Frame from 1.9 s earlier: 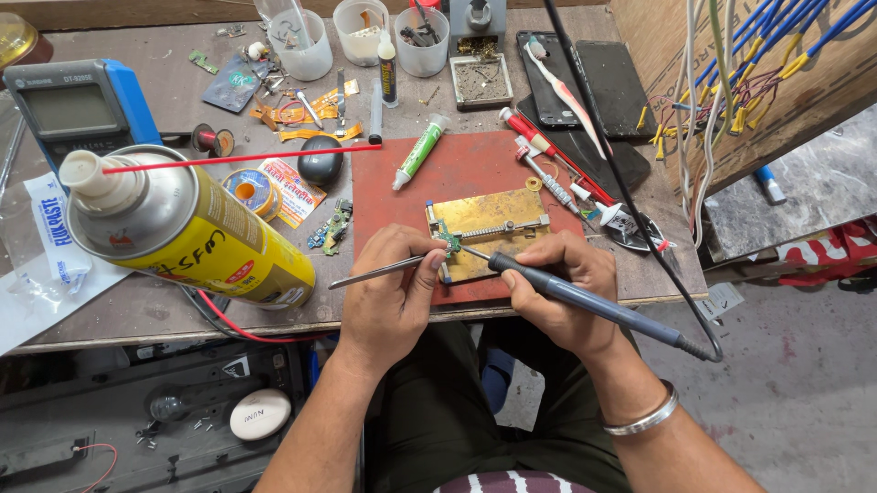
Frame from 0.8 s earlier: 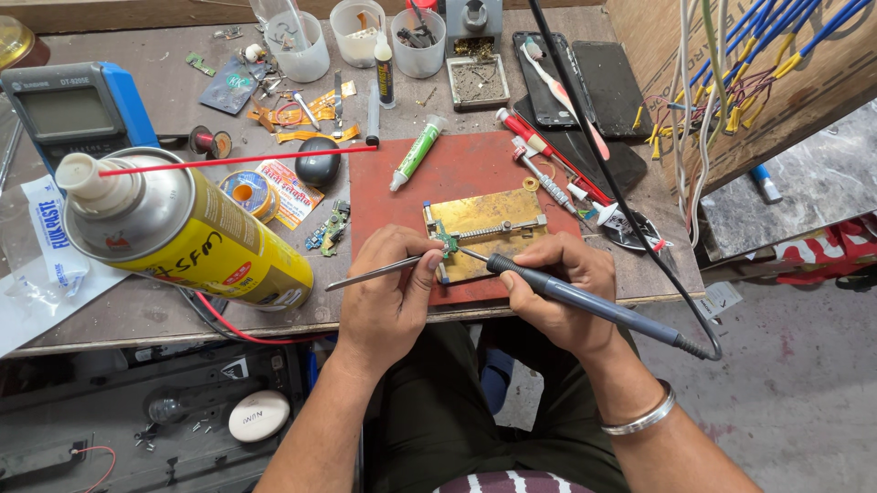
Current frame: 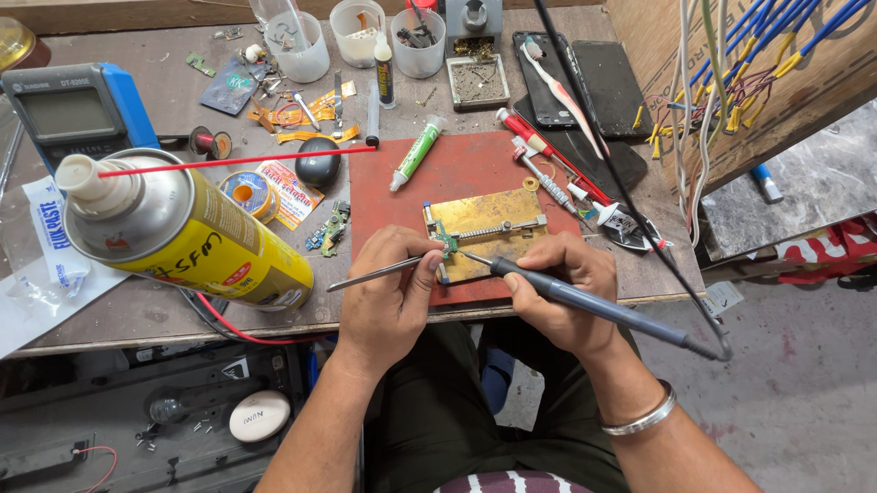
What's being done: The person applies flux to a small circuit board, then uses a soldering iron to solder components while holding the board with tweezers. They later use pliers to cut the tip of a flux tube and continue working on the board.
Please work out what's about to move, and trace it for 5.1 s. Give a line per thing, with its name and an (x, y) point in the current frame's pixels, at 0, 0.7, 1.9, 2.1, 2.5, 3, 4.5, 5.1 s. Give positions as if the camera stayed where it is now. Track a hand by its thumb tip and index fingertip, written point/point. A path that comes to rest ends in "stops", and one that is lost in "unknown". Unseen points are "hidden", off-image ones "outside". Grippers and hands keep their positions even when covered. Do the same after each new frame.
blue-grey soldering iron: (586, 301) (669, 370) (689, 322) (665, 309) (649, 279) (645, 258) (651, 285) (618, 54)
metal tweezers: (381, 271) (458, 404) (479, 347) (454, 328) (442, 297) (466, 264) (442, 274) (442, 274)
green flux syringe: (415, 155) (415, 155) (415, 155) (415, 155) (415, 155) (415, 155) (423, 136) (395, 199)
left hand: (439, 250)/(434, 252) (504, 348)/(495, 342) (515, 302)/(507, 302) (497, 288)/(492, 289) (485, 260)/(481, 256) (453, 241)/(475, 218) (467, 176)/(465, 137) (462, 267)/(422, 230)
right hand: (514, 275)/(531, 266) (586, 342)/(598, 336) (614, 307)/(621, 296) (592, 286)/(601, 272) (579, 258)/(589, 242) (578, 245)/(586, 227) (587, 271)/(599, 255) (580, 53)/(578, 30)

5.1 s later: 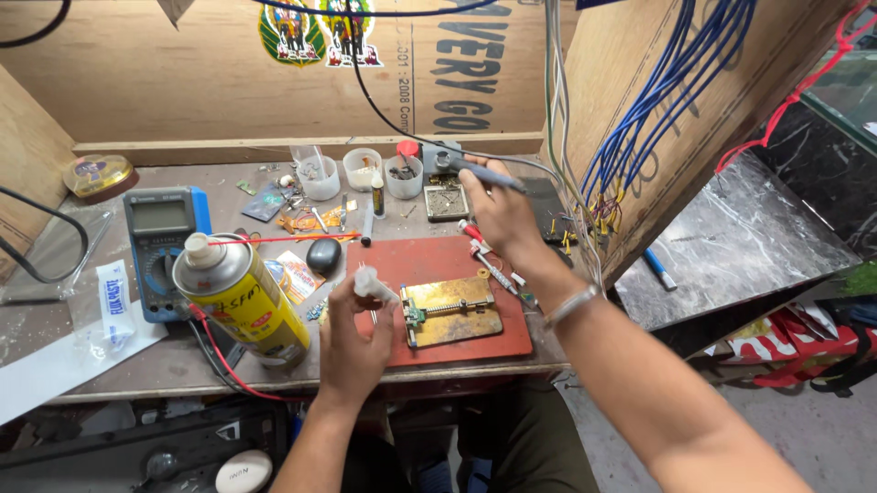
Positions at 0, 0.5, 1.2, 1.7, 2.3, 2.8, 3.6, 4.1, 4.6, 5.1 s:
blue-grey soldering iron: (491, 177) (447, 154) (457, 173) stops
green flux syringe: (375, 288) (375, 295) (422, 300) (420, 295) (386, 290) (379, 287) (379, 284) (381, 282) (381, 283) (409, 292)
clear syringe plunger with black tip: hidden hidden hidden (459, 334) (479, 285) (450, 305) (487, 228) (513, 211) (536, 188) (550, 197)
left hand: (393, 303)/(364, 272) (387, 305)/(357, 287) (418, 344)/(436, 327) (411, 318)/(426, 307) (406, 301)/(397, 291) (388, 310)/(389, 298) (383, 312)/(392, 294) (388, 310)/(399, 294) (396, 311)/(403, 293) (428, 331)/(439, 323)
right hand: (466, 176)/(469, 164) (422, 155)/(426, 151) (447, 359)/(460, 335) (474, 343)/(487, 342) (500, 308)/(510, 303) (476, 331)/(487, 319) (488, 253)/(497, 246) (512, 231)/(520, 226) (517, 190)/(542, 158) (454, 362)/(451, 333)

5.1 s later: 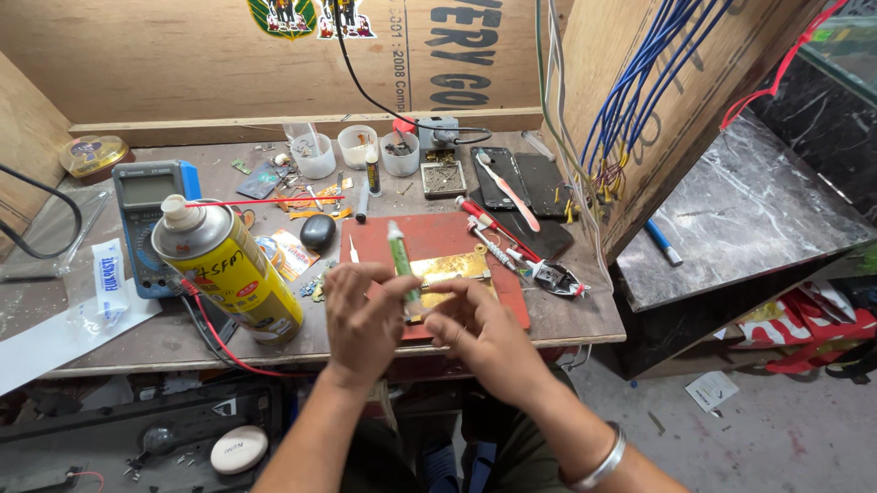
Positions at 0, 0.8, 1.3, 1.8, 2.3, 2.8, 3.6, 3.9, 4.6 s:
green flux syringe: (401, 266) (456, 361) (430, 350) (428, 346) (431, 348) (452, 370) (445, 379) (421, 354) (407, 279)
left hand: (406, 289)/(416, 278) (446, 366)/(456, 337) (401, 353)/(427, 325) (401, 345)/(430, 333) (400, 344)/(430, 334) (443, 374)/(454, 356) (448, 391)/(453, 363) (416, 378)/(425, 357) (413, 285)/(406, 267)
right hand: (432, 319)/(432, 291) (465, 423)/(451, 387) (488, 414)/(476, 407) (485, 426)/(476, 406) (495, 406)/(477, 403) (499, 393)/(475, 418) (470, 420)/(454, 438) (474, 420)/(463, 441) (487, 432)/(480, 442)

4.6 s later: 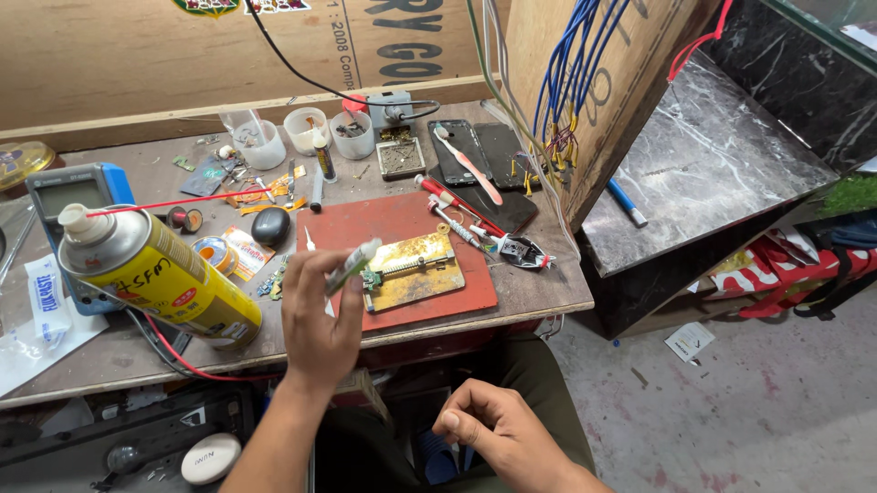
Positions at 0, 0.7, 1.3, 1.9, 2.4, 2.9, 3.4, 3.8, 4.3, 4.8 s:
green flux syringe: (351, 267) (325, 246) (321, 248) (342, 256) (350, 259) (355, 259) (357, 262) (354, 261) (354, 257) (329, 250)
left hand: (357, 273)/(349, 255) (328, 256)/(326, 245) (322, 259)/(328, 247) (352, 265)/(340, 249) (356, 266)/(343, 247) (362, 266)/(349, 249) (366, 268)/(351, 254) (363, 267)/(350, 253) (359, 265)/(347, 252) (332, 263)/(327, 245)
right hand: (451, 415)/(447, 425) (448, 419)/(444, 430) (449, 421)/(446, 432) (450, 423)/(446, 432) (453, 420)/(447, 429) (461, 410)/(452, 430) (462, 406)/(452, 427) (460, 404)/(453, 424) (466, 395)/(451, 409) (469, 391)/(450, 392)

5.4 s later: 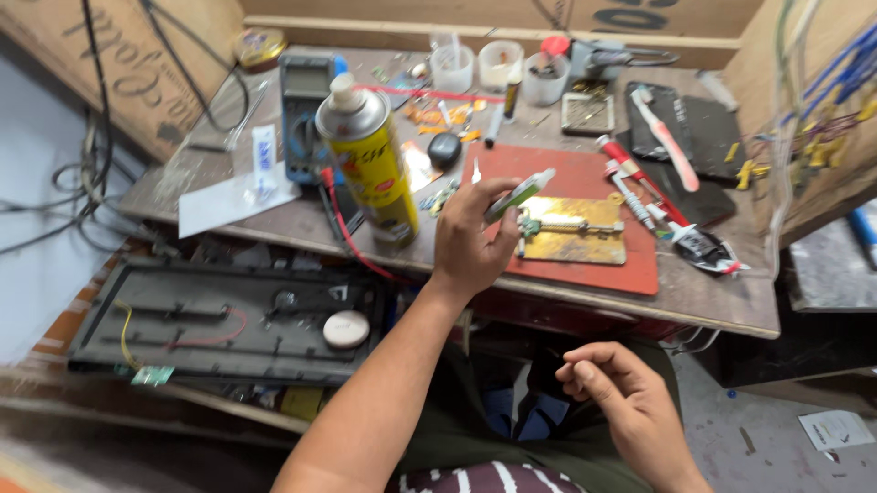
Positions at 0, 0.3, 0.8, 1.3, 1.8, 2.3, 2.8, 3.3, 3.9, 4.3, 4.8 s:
green flux syringe: (518, 196) (460, 292) (319, 403) (351, 379) (456, 304) (546, 284) (553, 297) (545, 274) (559, 268) (528, 256) (528, 271)
blue-handled cutting pliers: hidden hidden (403, 341) (402, 342) (548, 353) (585, 343) (586, 356) (645, 342) (627, 313) (604, 311) (557, 322)
left hand: (512, 210)/(514, 186) (453, 304)/(452, 279) (318, 427)/(317, 400) (347, 400)/(348, 371) (471, 334)/(483, 312) (588, 324)/(575, 293) (567, 321)/(594, 313) (557, 287)/(556, 268) (564, 281)/(570, 252) (544, 264)/(527, 246) (535, 274)/(531, 259)
right hand: (587, 371)/(572, 364) (505, 387)/(494, 378) (410, 381)/(425, 370) (423, 343)/(434, 335) (639, 373)/(636, 373) (559, 417)/(616, 320) (555, 412)/(583, 321) (625, 374)/(615, 314) (606, 334)/(618, 280) (591, 337)/(580, 300) (553, 350)/(543, 311)

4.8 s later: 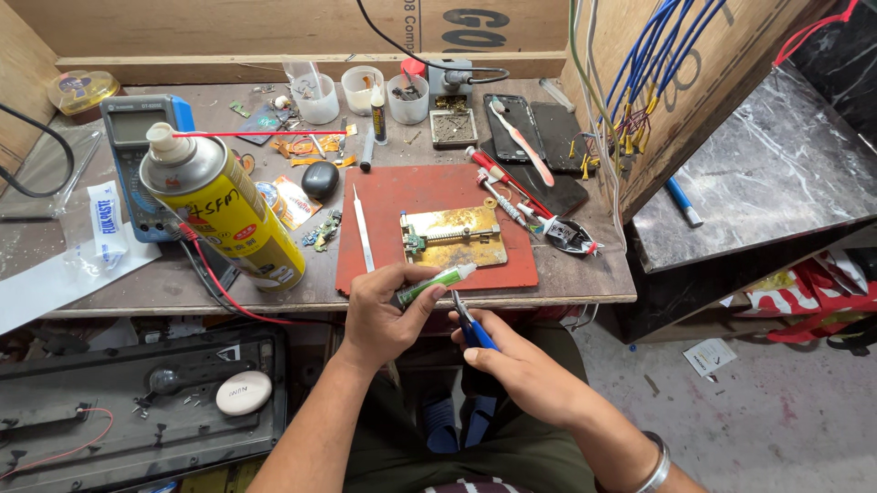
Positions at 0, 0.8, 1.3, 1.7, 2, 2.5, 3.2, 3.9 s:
green flux syringe: (434, 285) (441, 270) (411, 240) stops
blue-handled cutting pliers: (471, 327) (470, 326) (460, 348) (450, 335) (441, 329) stops
left hand: (441, 286)/(435, 272) (421, 266)/(432, 247) (410, 252)/(416, 226) (403, 240)/(398, 215) (405, 246)/(399, 216) stops
right hand: (472, 355)/(457, 319) (464, 347)/(464, 307) (466, 368)/(433, 334) (458, 352)/(420, 326) (446, 332)/(409, 315) (445, 334)/(413, 325) (443, 338)/(412, 329) (443, 338)/(418, 333)

